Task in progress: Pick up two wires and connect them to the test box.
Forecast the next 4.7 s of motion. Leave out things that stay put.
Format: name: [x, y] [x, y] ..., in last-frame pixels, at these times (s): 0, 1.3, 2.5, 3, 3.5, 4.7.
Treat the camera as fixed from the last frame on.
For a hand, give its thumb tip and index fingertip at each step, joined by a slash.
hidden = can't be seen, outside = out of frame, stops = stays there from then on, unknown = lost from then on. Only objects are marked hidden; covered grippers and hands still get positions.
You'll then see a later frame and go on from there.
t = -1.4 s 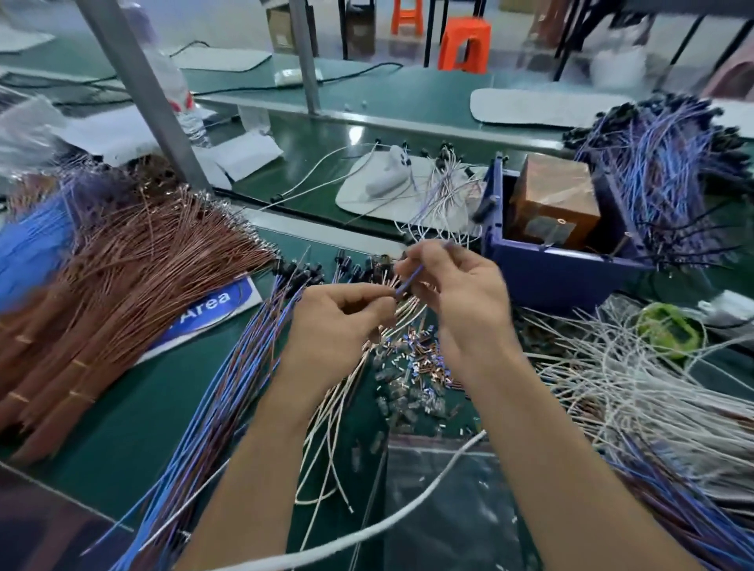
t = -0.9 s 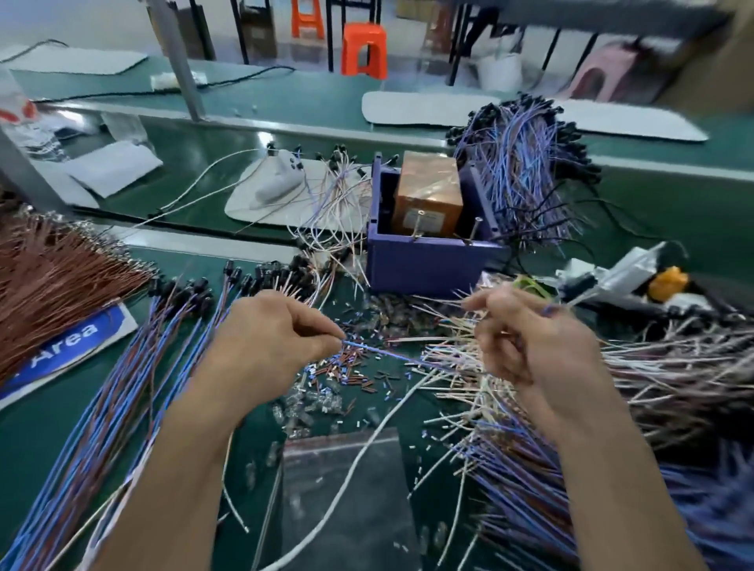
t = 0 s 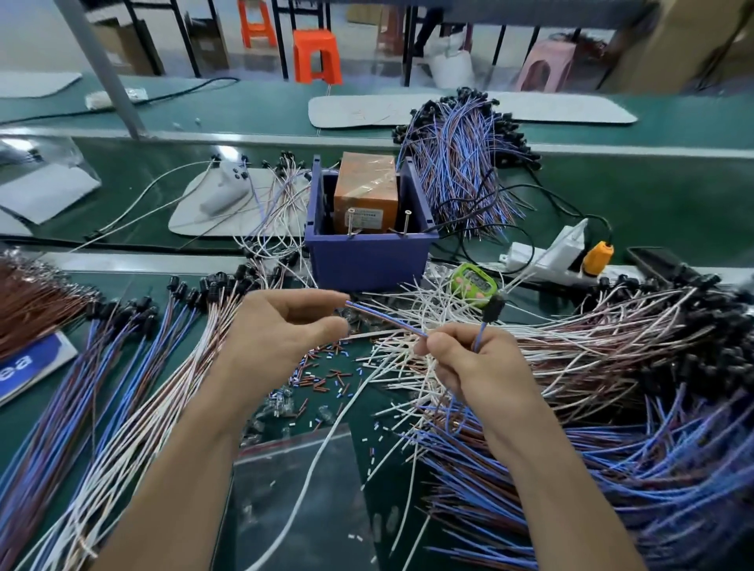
blue and brown wires with bulb socket: [406, 327] [486, 324] [465, 304] [465, 321] [628, 382] hidden
left hand: [346, 327]/[349, 301] [337, 282]/[348, 289] [343, 276]/[355, 281] [372, 292]/[386, 302] [455, 344]/[463, 365] [412, 349]/[401, 373]
right hand: [429, 338]/[417, 360] [442, 300]/[425, 294] [416, 293]/[404, 284] [411, 320]/[396, 329] [592, 385]/[581, 375] [456, 358]/[484, 399]

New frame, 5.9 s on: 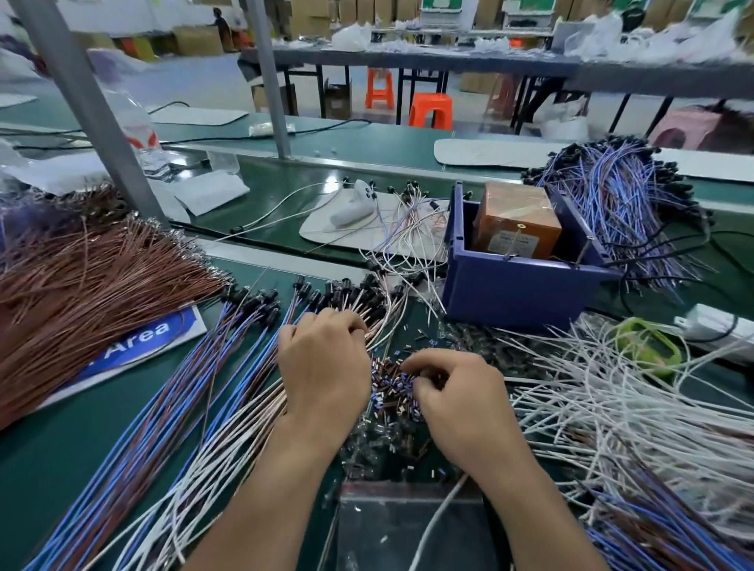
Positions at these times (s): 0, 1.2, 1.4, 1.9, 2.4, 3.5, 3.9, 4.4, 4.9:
white and brown wires with bulb socket: hidden hidden [304, 308] [432, 362] [493, 360] [535, 340] [506, 348] [561, 323] [493, 364]
left hand: [357, 319]/[362, 321] [315, 311]/[313, 294] [315, 306]/[307, 287] [423, 348]/[435, 329] [440, 362]/[455, 358] [413, 356]/[424, 339] [343, 304]/[352, 298] [366, 296]/[381, 317] [419, 312]/[440, 321]
right hand: [419, 379]/[396, 369] [429, 367]/[408, 361] [432, 365]/[410, 361] [441, 323]/[415, 325] [581, 297]/[555, 287] [598, 358]/[592, 370] [579, 364]/[577, 380] [627, 358]/[635, 378] [536, 386]/[541, 408]

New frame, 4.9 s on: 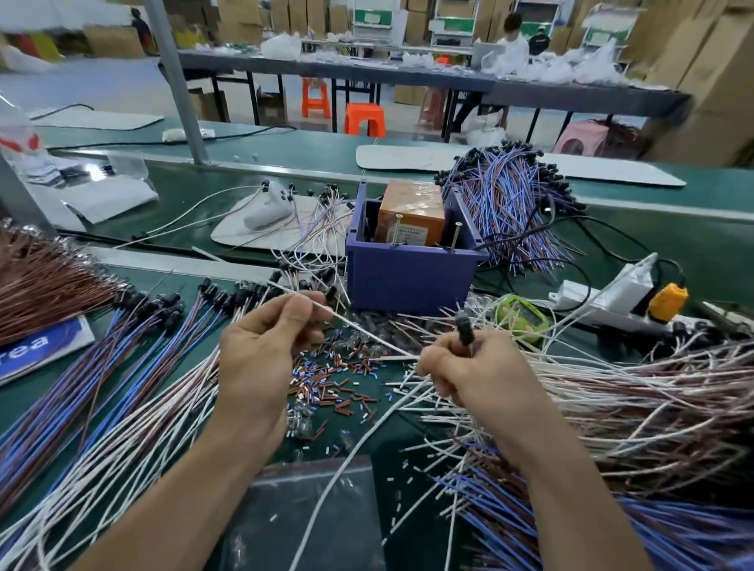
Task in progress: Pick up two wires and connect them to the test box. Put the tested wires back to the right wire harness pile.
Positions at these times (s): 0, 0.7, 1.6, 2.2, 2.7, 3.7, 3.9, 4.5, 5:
white and brown wires with bulb socket: [383, 343] [391, 381] [409, 356] [409, 356] [399, 444] [680, 364] [698, 361] hidden hidden
left hand: [304, 299]/[325, 305] [359, 280]/[378, 275] [362, 301]/[376, 287] [364, 299]/[379, 285] [391, 295]/[409, 302] [433, 352]/[443, 350] [462, 373]/[463, 336] [403, 330]/[406, 313] [298, 317]/[305, 302]
right hand: [417, 357]/[423, 377] [470, 271]/[453, 283] [465, 280]/[445, 293] [454, 276]/[436, 289] [402, 316]/[395, 336] [748, 356]/[742, 345] outside [449, 343]/[437, 313] [339, 344]/[317, 326]

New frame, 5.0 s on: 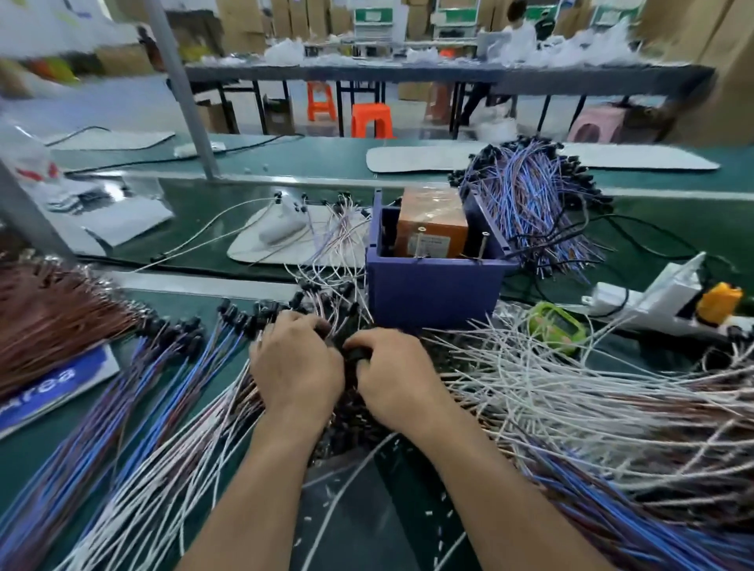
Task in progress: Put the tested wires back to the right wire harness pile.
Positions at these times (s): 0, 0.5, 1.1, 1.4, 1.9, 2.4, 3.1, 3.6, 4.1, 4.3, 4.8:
white and brown wires with bulb socket: hidden [329, 320] [477, 358] [488, 395] [461, 364] [486, 335] [451, 362] [477, 339] [426, 377] [452, 380] [451, 348]
left hand: [321, 337]/[326, 320] [303, 290]/[318, 296] [426, 354]/[438, 353] [445, 369]/[459, 372] [443, 359]/[442, 367] [385, 344]/[384, 337] [450, 363]/[444, 357] [415, 345]/[420, 341] [399, 319]/[412, 330] [377, 303]/[400, 306] [364, 270]/[379, 279]
right hand: [364, 364]/[340, 345] [346, 321]/[337, 314] [555, 285]/[515, 286] [480, 352]/[468, 358] [479, 372]/[483, 389] [561, 315]/[557, 335] [461, 349]/[460, 379] [496, 323]/[487, 356] [504, 314]/[487, 329] [538, 307]/[516, 328] [513, 287]/[507, 274]

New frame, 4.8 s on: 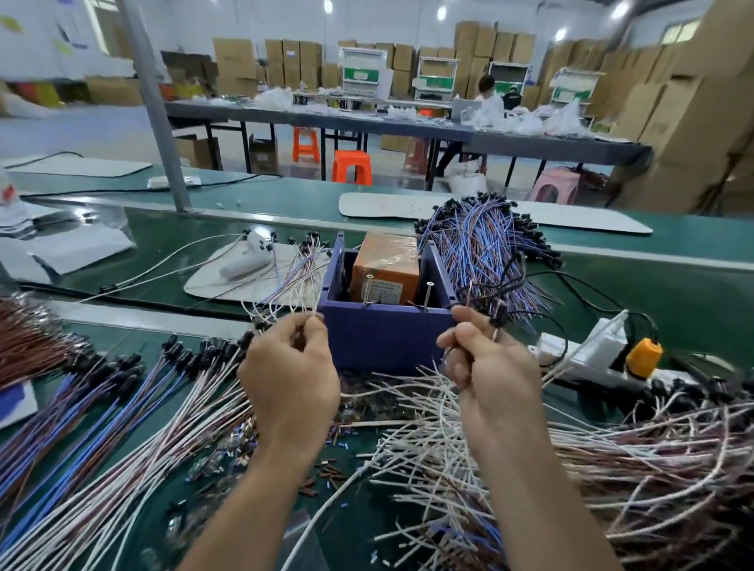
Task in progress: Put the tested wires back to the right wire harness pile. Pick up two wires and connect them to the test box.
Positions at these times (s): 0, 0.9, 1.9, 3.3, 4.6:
white and brown wires with bulb socket: [395, 392] [396, 419] [392, 415] [689, 421] hidden
left hand: [313, 311]/[328, 320] [357, 321]/[369, 335] [329, 311]/[338, 316] [466, 406]/[411, 317] [299, 365]/[287, 358]
right hand: [457, 333]/[451, 320] [444, 338]/[445, 351] [435, 321]/[438, 334] [690, 393]/outside [309, 402]/[348, 441]

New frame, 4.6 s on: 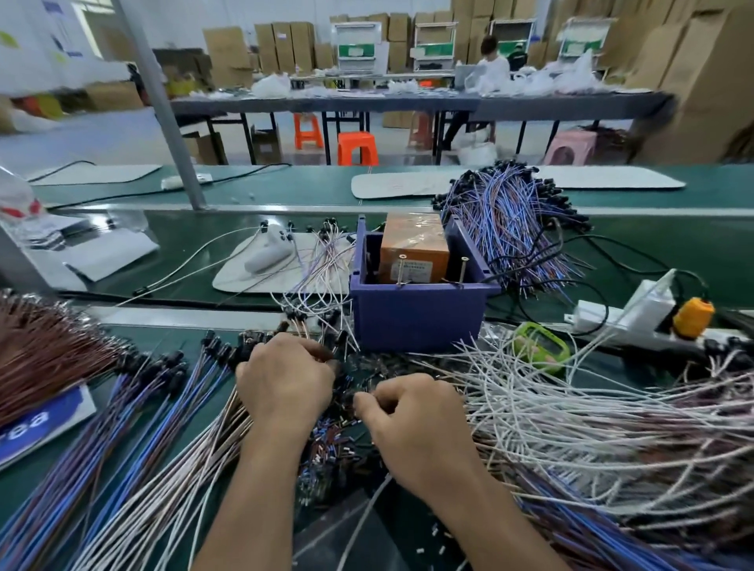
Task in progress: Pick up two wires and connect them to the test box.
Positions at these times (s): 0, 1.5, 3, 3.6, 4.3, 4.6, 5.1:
white and brown wires with bulb socket: hidden [480, 362] [449, 329] [431, 323] [409, 376] [420, 373] [430, 345]
left hand: [334, 353]/[321, 347] [425, 363]/[432, 351] [399, 352]/[398, 364] [282, 291]/[293, 293] [318, 296]/[347, 309] [342, 319]/[362, 298] [375, 297]/[386, 306]
right hand: [352, 389]/[394, 424] [581, 303]/[565, 313] [486, 322]/[484, 337] [478, 345]/[487, 335] [454, 354]/[459, 345] [458, 352]/[461, 346] [474, 330]/[464, 330]

